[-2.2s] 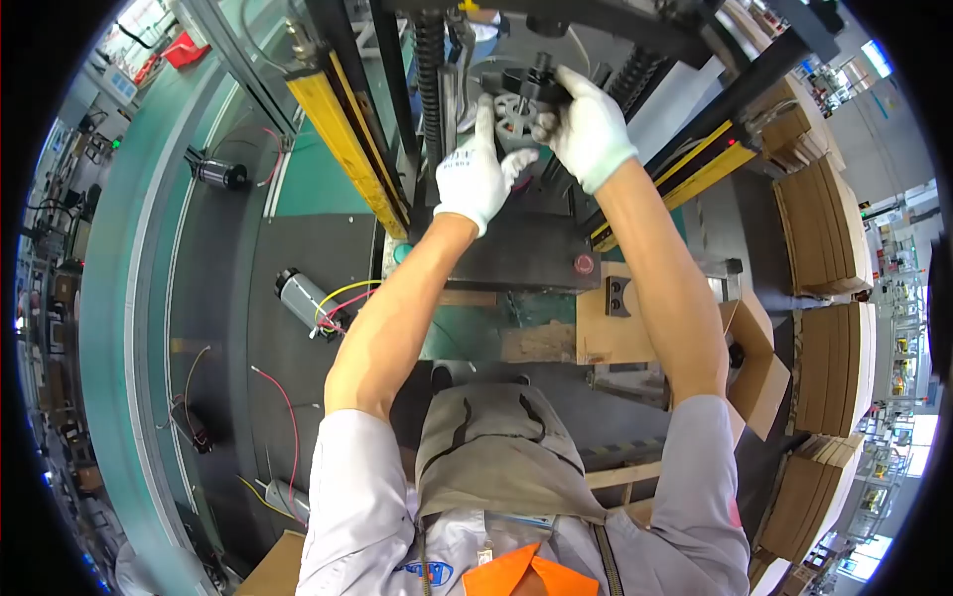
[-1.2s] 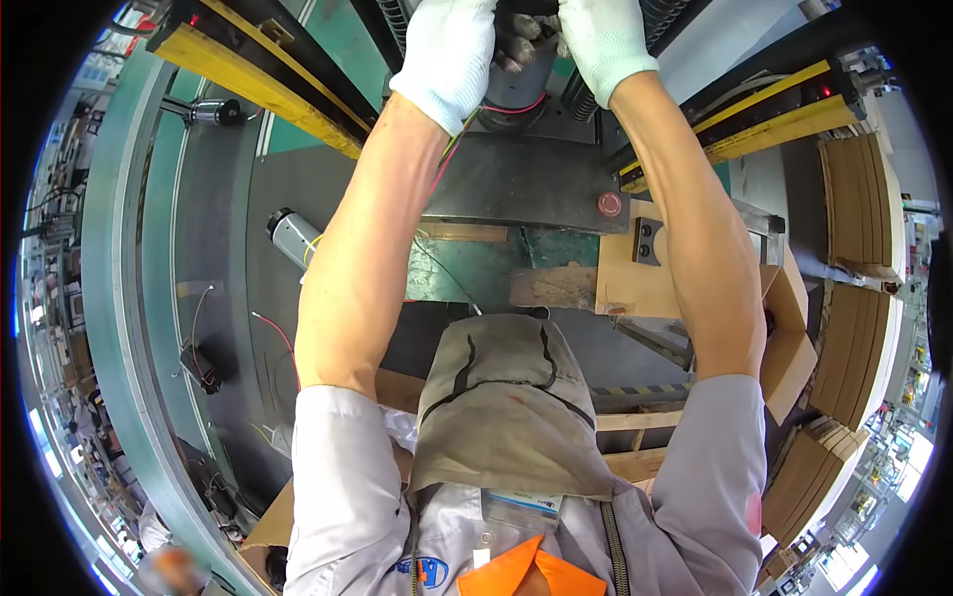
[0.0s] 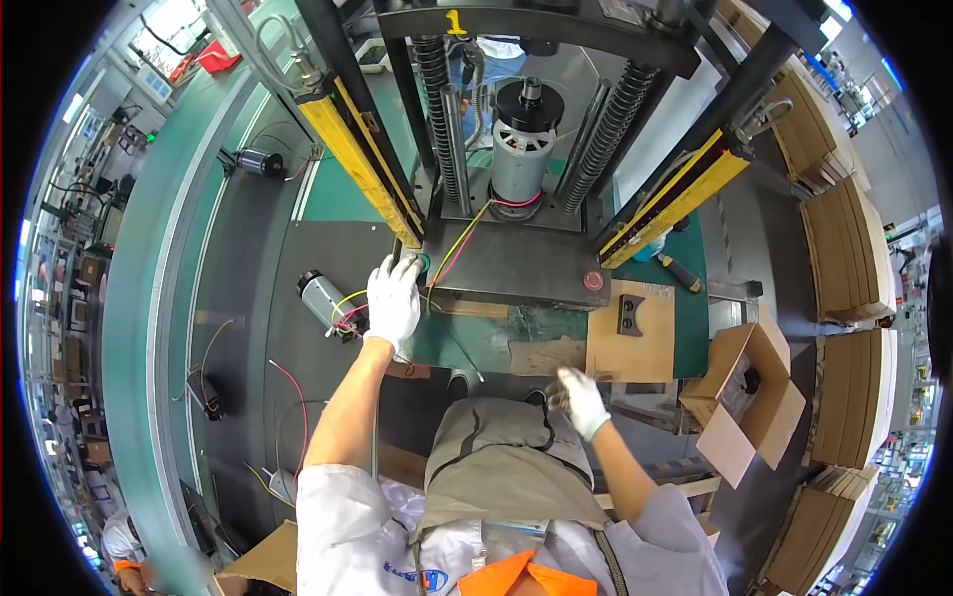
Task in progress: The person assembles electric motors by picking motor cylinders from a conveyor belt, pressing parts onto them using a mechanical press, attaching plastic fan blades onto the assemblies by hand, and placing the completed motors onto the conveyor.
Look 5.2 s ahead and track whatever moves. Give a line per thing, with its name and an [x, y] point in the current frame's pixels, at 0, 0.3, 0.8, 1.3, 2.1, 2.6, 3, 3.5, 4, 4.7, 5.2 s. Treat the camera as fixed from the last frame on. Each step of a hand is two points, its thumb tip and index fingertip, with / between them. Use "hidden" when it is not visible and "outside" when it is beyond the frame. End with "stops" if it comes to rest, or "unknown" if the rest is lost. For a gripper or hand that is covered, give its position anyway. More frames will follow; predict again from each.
grey cylindrical motor with wires: [328, 301] [328, 301] [328, 301] [327, 319] [306, 296] [307, 287] [302, 287] [312, 287] stops
grey cylindrical motor with wires: [204, 395] [204, 395] [204, 395] [204, 395] [241, 406] [270, 414] [286, 438] stops
left hand: [411, 286]/[417, 262] [360, 268]/[354, 253] [318, 331]/[290, 315] [299, 313]/[316, 311] [219, 371]/[216, 376] [261, 409]/[265, 407] [285, 430]/[286, 443] [240, 581]/[246, 580] [271, 586]/[255, 571] [260, 589]/[257, 590] [198, 516]/[195, 518]
right hand: [560, 369]/[552, 370] [493, 378]/[494, 371] [322, 312]/[331, 297] [309, 350]/[319, 303] [267, 312]/[277, 266] [271, 309]/[276, 260] [262, 312]/[263, 280] [268, 310]/[268, 279] [272, 305]/[272, 271] stops

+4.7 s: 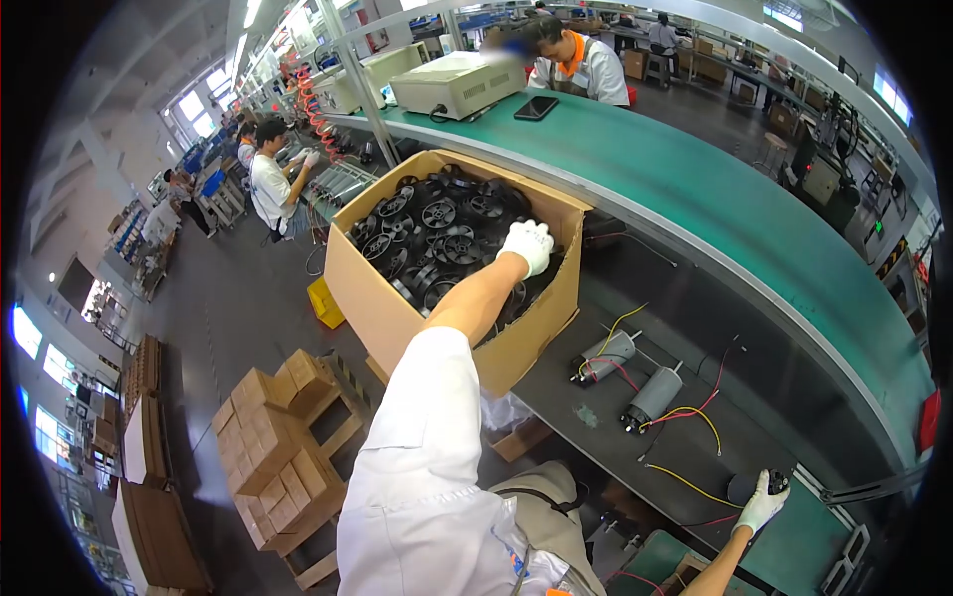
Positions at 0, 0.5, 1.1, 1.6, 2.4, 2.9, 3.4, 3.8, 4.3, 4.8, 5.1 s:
grey cylindrical motor with wires: [755, 487] [756, 485] [761, 480] [764, 475] [771, 487] [768, 482] [772, 487] [774, 488] [770, 483] [769, 467] [782, 423]
black plastic fan blade: hidden hidden [694, 400] [730, 380] [758, 460] [777, 478] [781, 483] [783, 482] [776, 479] [779, 460] [801, 401]
left hand: [543, 255]/[540, 247] [670, 281]/[665, 268] [696, 395]/[689, 389] [728, 378]/[727, 381] [760, 450]/[762, 445] [780, 465]/[784, 464] [784, 472]/[787, 466] [790, 475]/[790, 473] [782, 472]/[784, 470] [754, 490]/[767, 475] [787, 425]/[781, 433]
right hand: [768, 474]/[788, 483] [769, 473]/[789, 481] [769, 475]/[789, 481] [766, 471]/[791, 472] [766, 477]/[792, 493] [759, 476]/[793, 484] [791, 489]/[784, 491] [797, 480]/[797, 473] [786, 479]/[787, 469] [790, 477]/[783, 484] [718, 537]/[717, 536]

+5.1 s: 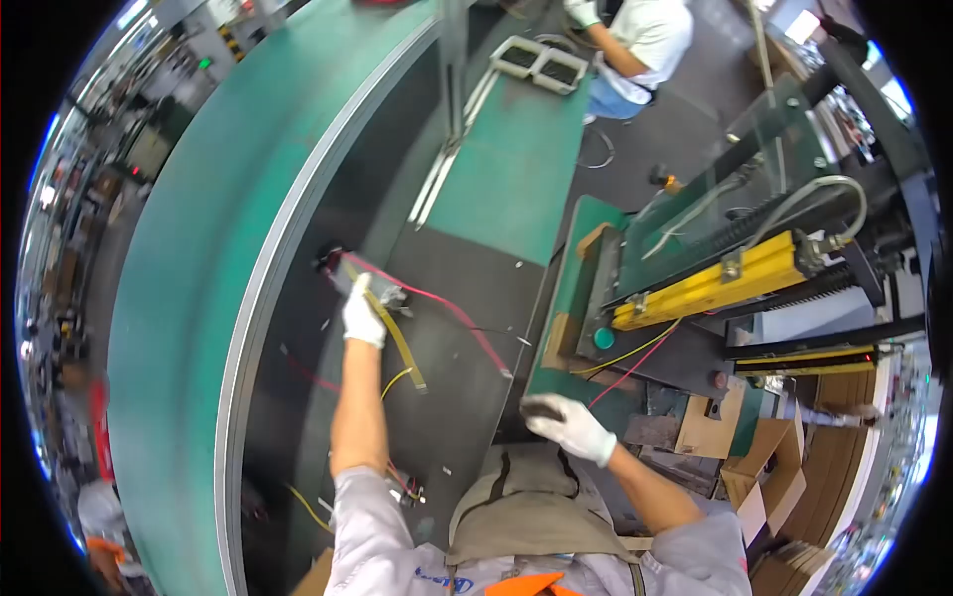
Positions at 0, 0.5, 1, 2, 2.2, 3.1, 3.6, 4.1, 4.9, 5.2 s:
grey cylindrical motor with wires: [728, 290] [728, 290] [727, 300] [575, 435] [537, 428] [399, 350] [400, 350] [396, 356] [391, 368] [390, 359]
grey cylindrical motor with wires: [362, 280] [326, 242] stops
black metal flywheel pulley: [765, 269] [765, 269] [767, 281] [557, 393] [509, 385] hidden hidden hidden hidden hidden
black plastic fan blade: hidden hidden hidden hidden hidden hidden hidden hidden [267, 555] [303, 495]
left hand: [363, 276]/[374, 277] [400, 283]/[394, 270] [731, 355]/[724, 284] [581, 444]/[574, 404] [531, 432]/[527, 399] [332, 522]/[331, 508] outside outside [258, 562]/[245, 545] [284, 502]/[278, 482]
right hand: [530, 422]/[527, 401] [738, 351]/[743, 330] [771, 288]/[775, 274] [549, 419]/[569, 368] [505, 408]/[522, 358] [373, 354]/[369, 306] [383, 355]/[374, 309] [387, 356]/[374, 310] [381, 373]/[366, 316] [391, 370]/[389, 307]

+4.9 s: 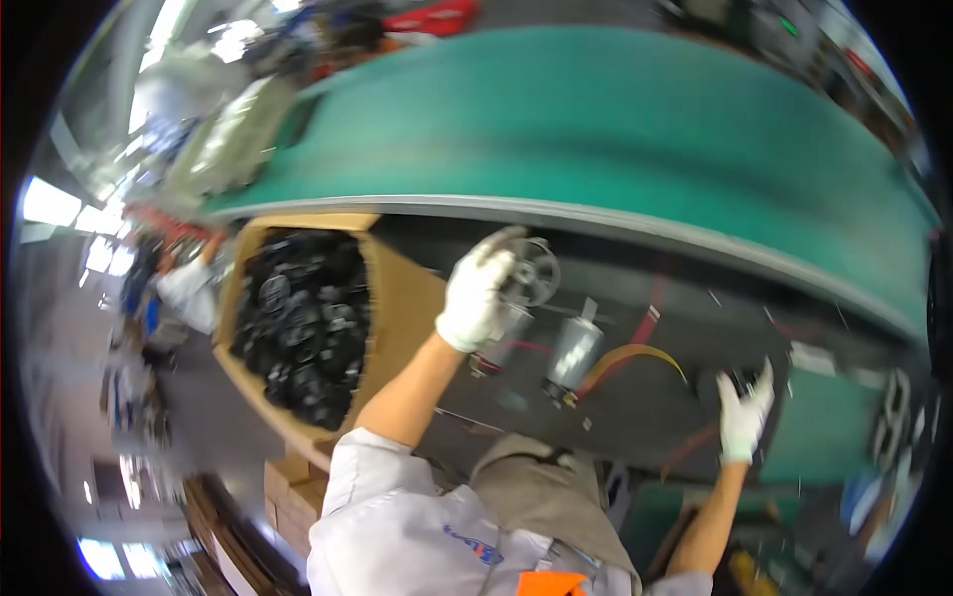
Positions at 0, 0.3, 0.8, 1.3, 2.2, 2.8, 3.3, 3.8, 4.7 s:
grey cylindrical motor with wires: [727, 389] [735, 388] [745, 393] [745, 393] [735, 402] [725, 392] [742, 373] [748, 309] hidden
black plastic fan blade: [526, 271] [608, 315] [701, 416] [705, 439] [749, 390] [742, 385] [763, 370] hidden hidden
left hand: [516, 260]/[522, 235] [600, 294]/[610, 280] [695, 409]/[702, 383] [697, 440]/[700, 432] [757, 380]/[758, 367] [746, 370]/[754, 362] [731, 397]/[749, 348] [763, 293]/[752, 294] [640, 227]/[629, 230]
right hand: [725, 382]/[768, 360] [729, 392]/[774, 380] [696, 436]/[699, 431] [711, 444]/[718, 429] [766, 384]/[765, 367] [756, 374]/[753, 363] [770, 366]/[780, 367] [678, 435]/[686, 426] [676, 410]/[693, 407]

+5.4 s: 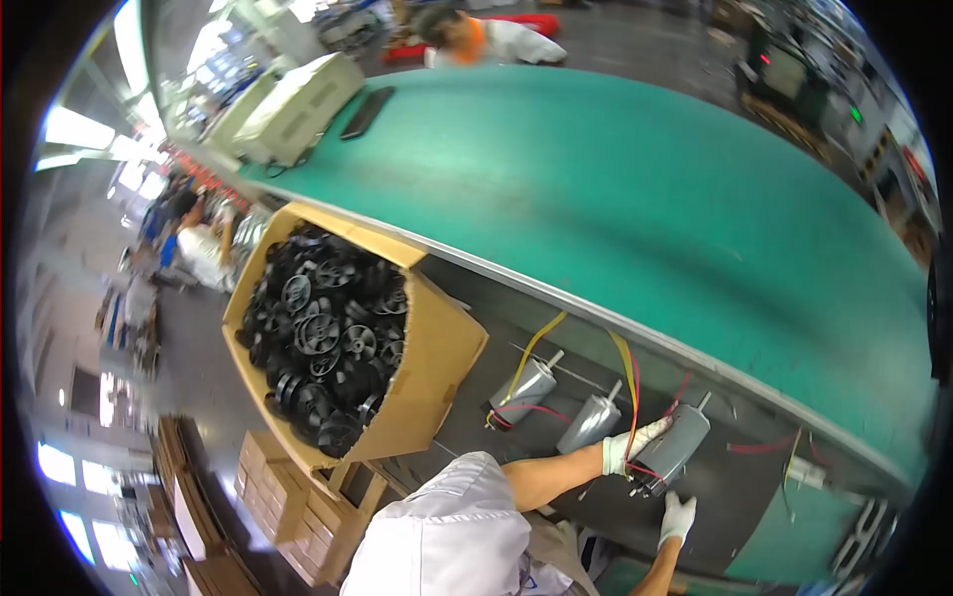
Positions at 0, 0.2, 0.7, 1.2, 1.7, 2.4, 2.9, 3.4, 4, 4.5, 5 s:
grey cylindrical motor with wires: [670, 446] [670, 525] outside outside outside outside hidden hidden hidden hidden outside
left hand: [670, 419]/[678, 440] [670, 503]/[677, 524] outside outside outside unknown
right hand: [673, 493]/[692, 492] [712, 505]/[699, 495] outside outside outside unknown

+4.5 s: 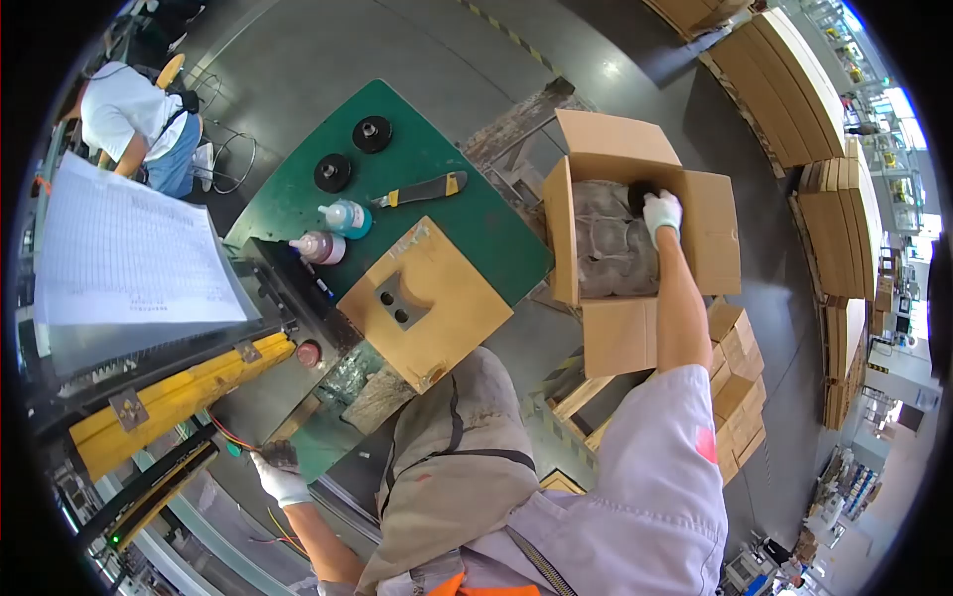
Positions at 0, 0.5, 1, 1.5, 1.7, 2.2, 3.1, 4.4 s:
grey cylindrical motor with wires: hidden [161, 373] [161, 373] [153, 368] [162, 357] [182, 377] [170, 372] [170, 372]
black metal flywheel pulley: [643, 198] [354, 400] [215, 460] [117, 420] [120, 349] [119, 359] [119, 378] [120, 378]
left hand: [250, 450]/[266, 448] [260, 463]/[270, 433] [193, 462]/[199, 462] [153, 443]/[136, 417] [157, 416]/[124, 402] [148, 421]/[122, 407] [107, 431]/[101, 402] [273, 499]/[261, 490]
right hand: [646, 192]/[655, 190] [338, 403]/[347, 389] [191, 478]/[196, 464] [101, 440]/[108, 440] [108, 365]/[111, 358] [99, 395]/[108, 394] [100, 389]/[102, 366] [314, 502]/[320, 485]

